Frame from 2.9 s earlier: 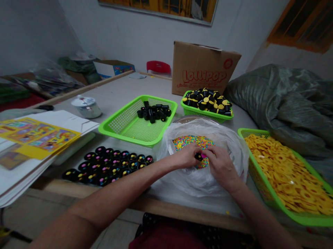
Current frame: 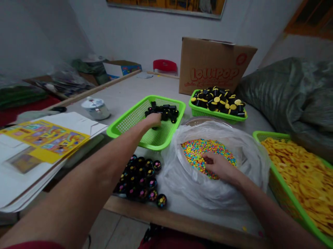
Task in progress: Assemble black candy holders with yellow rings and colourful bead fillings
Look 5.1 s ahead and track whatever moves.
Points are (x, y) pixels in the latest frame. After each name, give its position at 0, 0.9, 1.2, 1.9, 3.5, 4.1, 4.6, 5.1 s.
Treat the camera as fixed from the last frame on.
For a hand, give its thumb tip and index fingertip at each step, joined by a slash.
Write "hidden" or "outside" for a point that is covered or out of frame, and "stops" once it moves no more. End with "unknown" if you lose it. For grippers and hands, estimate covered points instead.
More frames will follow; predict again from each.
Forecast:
small pink scoop: hidden (225, 160) (220, 160) (222, 160) (201, 163) (213, 158) (216, 153) (223, 156)
black candy holder: hidden (211, 160) (211, 160) (211, 160) (172, 203) stops
black candy holder: hidden hidden hidden hidden (175, 116) (177, 114) (193, 134) (209, 154)
right hand: (205, 166)/(200, 164) (226, 163)/(222, 158) (227, 162)/(219, 156) (224, 163)/(221, 157) (203, 166)/(198, 165) (213, 163)/(211, 157) (211, 159)/(214, 150) (217, 160)/(217, 156)

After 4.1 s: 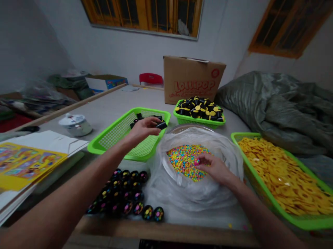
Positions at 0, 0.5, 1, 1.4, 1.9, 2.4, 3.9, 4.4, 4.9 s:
small pink scoop: (197, 163) (200, 157) (206, 160) (204, 163) (199, 162) (206, 158) (194, 168) (189, 163) (203, 164)
black candy holder: (162, 125) (177, 142) (194, 160) (193, 164) (193, 165) (193, 160) (170, 216) stops
black candy holder: hidden hidden hidden hidden hidden hidden (160, 124) (168, 137) (195, 165)
right hand: (197, 167)/(196, 162) (196, 164)/(198, 155) (201, 165)/(201, 160) (203, 166)/(200, 161) (203, 164)/(196, 160) (205, 163)/(205, 158) (195, 168)/(195, 171) (188, 168)/(187, 164) (205, 166)/(201, 163)

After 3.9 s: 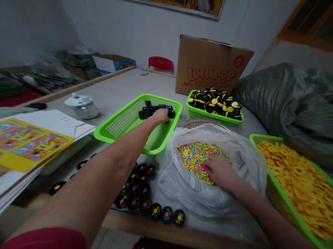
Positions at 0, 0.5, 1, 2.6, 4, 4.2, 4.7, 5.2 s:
small pink scoop: (205, 167) (202, 163) (219, 166) (220, 164) (202, 166) (212, 164) (223, 167) (220, 168)
black candy holder: (170, 114) (181, 131) (208, 165) (201, 223) (191, 221) stops
black candy holder: hidden hidden hidden hidden (162, 109) (191, 134) (212, 166) (211, 167)
left hand: (168, 121)/(168, 117) (184, 136)/(185, 128) (213, 176)/(217, 168) (201, 236)/(208, 226) (165, 114)/(164, 107) (195, 138)/(195, 130) (216, 176)/(220, 167) (215, 176)/(218, 169)
right hand: (207, 168)/(206, 171) (201, 168)/(200, 164) (221, 169)/(216, 164) (220, 169)/(218, 164) (202, 170)/(201, 164) (212, 168)/(210, 162) (225, 169)/(220, 164) (229, 171)/(220, 164)

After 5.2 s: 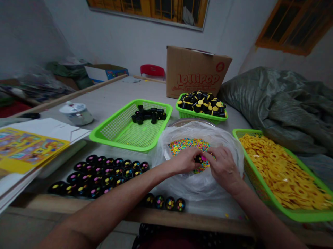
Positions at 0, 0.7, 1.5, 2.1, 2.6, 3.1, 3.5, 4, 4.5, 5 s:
small pink scoop: (204, 158) (211, 156) (204, 159) (191, 158) (207, 159) (202, 154) (200, 155) (203, 155) (202, 158) (202, 160)
black candy holder: (198, 159) (206, 210) (188, 206) stops
black candy holder: hidden hidden (153, 121) (160, 112) (196, 155) (195, 155) (194, 155) (194, 157) (190, 147) (193, 154)
left hand: (201, 166)/(203, 159) (205, 215)/(210, 205) (154, 119)/(153, 119) (161, 118)/(162, 112) (196, 164)/(201, 153) (196, 165)/(200, 155) (195, 164)/(199, 156) (194, 162)/(199, 157) (192, 155)/(192, 146) (192, 159)/(195, 153)
right hand: (211, 159)/(203, 154) (210, 158)/(209, 153) (205, 158)/(204, 160) (189, 161)/(188, 157) (206, 160)/(203, 156) (208, 155)/(202, 151) (207, 156)/(199, 150) (207, 156)/(202, 152) unknown

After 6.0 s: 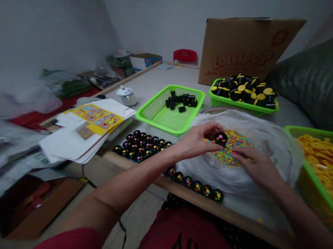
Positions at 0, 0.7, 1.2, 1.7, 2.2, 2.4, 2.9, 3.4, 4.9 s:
small pink scoop: (233, 153) (232, 155) (234, 151) (232, 167) (233, 184) (233, 177) (252, 188) (231, 145) (233, 142)
bag-lined bowl of colourful beads: (234, 149) (234, 149) (234, 149) (234, 149) (231, 146) (231, 142) stops
black candy holder: (221, 139) (180, 163) stops
black candy holder: hidden hidden hidden hidden hidden hidden hidden (181, 107) (225, 143)
left hand: (220, 150)/(222, 136) (181, 168)/(185, 162) (179, 168)/(184, 163) (186, 160)/(185, 165) (194, 152)/(199, 150) (196, 149)/(199, 147) (194, 149)/(196, 150) (182, 109)/(182, 106) (228, 149)/(231, 144)
right hand: (234, 153)/(231, 150) (233, 153)/(228, 152) (234, 150)/(228, 150) (235, 174)/(231, 163) (234, 186)/(230, 184) (235, 179)/(231, 174) (254, 195)/(244, 190) (233, 145)/(229, 145) (237, 143)/(230, 139)

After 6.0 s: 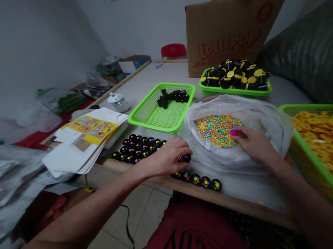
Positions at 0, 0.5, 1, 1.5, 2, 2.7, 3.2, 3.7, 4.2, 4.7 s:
small pink scoop: (234, 133) (233, 134) (219, 138) (217, 134) (234, 131) (232, 130) (231, 132) (234, 129) (232, 134) (230, 138)
black candy holder: hidden hidden hidden (164, 103) (220, 115) (224, 131) (223, 132) (224, 132) (217, 121) (221, 127)
right hand: (234, 136)/(233, 132) (232, 138)/(230, 134) (222, 138)/(217, 140) (216, 138)/(217, 133) (233, 134)/(233, 131) (237, 130)/(231, 127) (240, 132)/(229, 128) (241, 132)/(231, 127) (221, 143)/(220, 145) (231, 125)/(227, 123)

